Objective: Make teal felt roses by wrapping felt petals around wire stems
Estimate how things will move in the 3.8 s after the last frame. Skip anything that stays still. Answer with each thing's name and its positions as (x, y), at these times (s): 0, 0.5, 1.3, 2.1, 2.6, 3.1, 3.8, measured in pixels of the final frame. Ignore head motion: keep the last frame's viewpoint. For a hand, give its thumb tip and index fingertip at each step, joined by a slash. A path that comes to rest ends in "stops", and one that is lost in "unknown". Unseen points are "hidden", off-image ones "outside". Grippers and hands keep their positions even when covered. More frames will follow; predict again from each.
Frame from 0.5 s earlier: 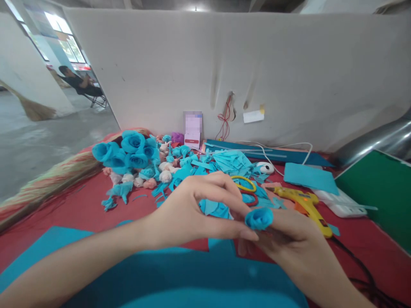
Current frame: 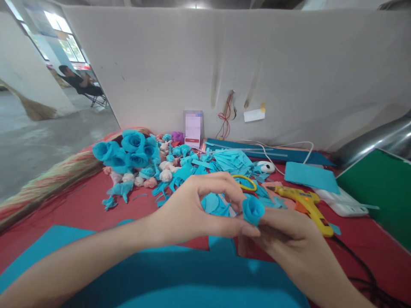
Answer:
left hand: (260, 239)/(245, 225) (258, 227)/(250, 228) (255, 233)/(256, 230) (258, 223)/(257, 229) (261, 216)/(251, 236) (261, 216)/(259, 228) (262, 212)/(259, 227)
right hand: (242, 224)/(246, 255) (239, 225)/(236, 241) (238, 226)/(236, 243) (239, 227)/(236, 240) (245, 219)/(250, 254) (241, 219)/(243, 251) (241, 222)/(250, 261)

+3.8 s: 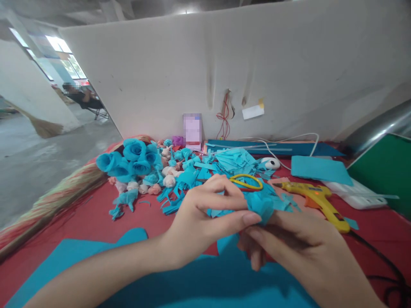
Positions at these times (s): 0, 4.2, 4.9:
teal felt rose: (260, 206) (267, 226) (272, 231)
left hand: (265, 215)/(264, 231) (263, 239)/(258, 236) (266, 232)/(261, 232)
right hand: (245, 226)/(258, 268) (294, 180)/(292, 184) (286, 209)/(279, 215)

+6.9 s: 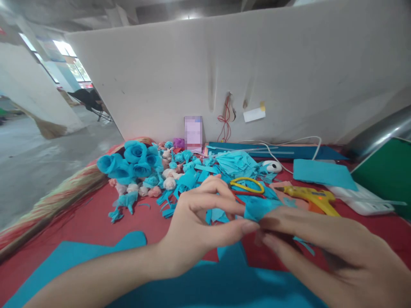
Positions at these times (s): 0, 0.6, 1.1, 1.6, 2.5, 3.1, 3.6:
teal felt rose: (259, 210) (261, 213) (263, 220) (265, 224) (268, 227) (264, 227) (267, 233)
left hand: (258, 226)/(257, 227) (261, 227)/(251, 229) (272, 239)/(261, 243) (277, 244)/(260, 248) (279, 250)/(264, 250) (272, 247)/(277, 258) (273, 252)/(267, 263)
right hand: (271, 226)/(253, 232) (278, 234)/(255, 237) (267, 235)/(269, 262) (263, 238)/(256, 259) (270, 244)/(263, 268) (265, 241)/(259, 263) (264, 245)/(269, 282)

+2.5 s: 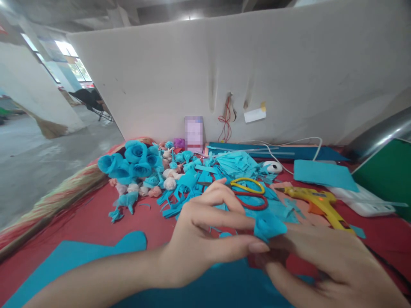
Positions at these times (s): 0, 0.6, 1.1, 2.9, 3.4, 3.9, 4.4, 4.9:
teal felt rose: (268, 228) (265, 228) (268, 234) (268, 238) (267, 271) (249, 267) (243, 266) (242, 269)
left hand: (280, 252)/(265, 251) (273, 248)/(278, 259) (274, 253)/(268, 264) (283, 272)/(274, 240) (284, 300)/(310, 243) (266, 292)/(277, 240) (263, 306)/(267, 236) (255, 288)/(266, 269)
right hand: (271, 245)/(263, 269) (265, 242)/(260, 264) (264, 246)/(270, 284) unknown

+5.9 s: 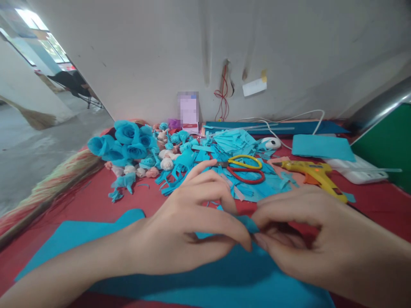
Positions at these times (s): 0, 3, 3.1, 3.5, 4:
teal felt rose: (244, 225) (243, 231) (243, 230) (241, 225) (234, 211)
yellow hot glue gun: (314, 173) (326, 171) (326, 172) (344, 170) hidden
left hand: (232, 223)/(243, 250) (233, 229)/(235, 240) (230, 227)/(234, 239) (227, 222)/(229, 233) (224, 210)/(224, 219)
right hand: (271, 233)/(269, 253) (328, 181)/(326, 178) (325, 183)/(322, 181) (333, 178)/(324, 178) unknown

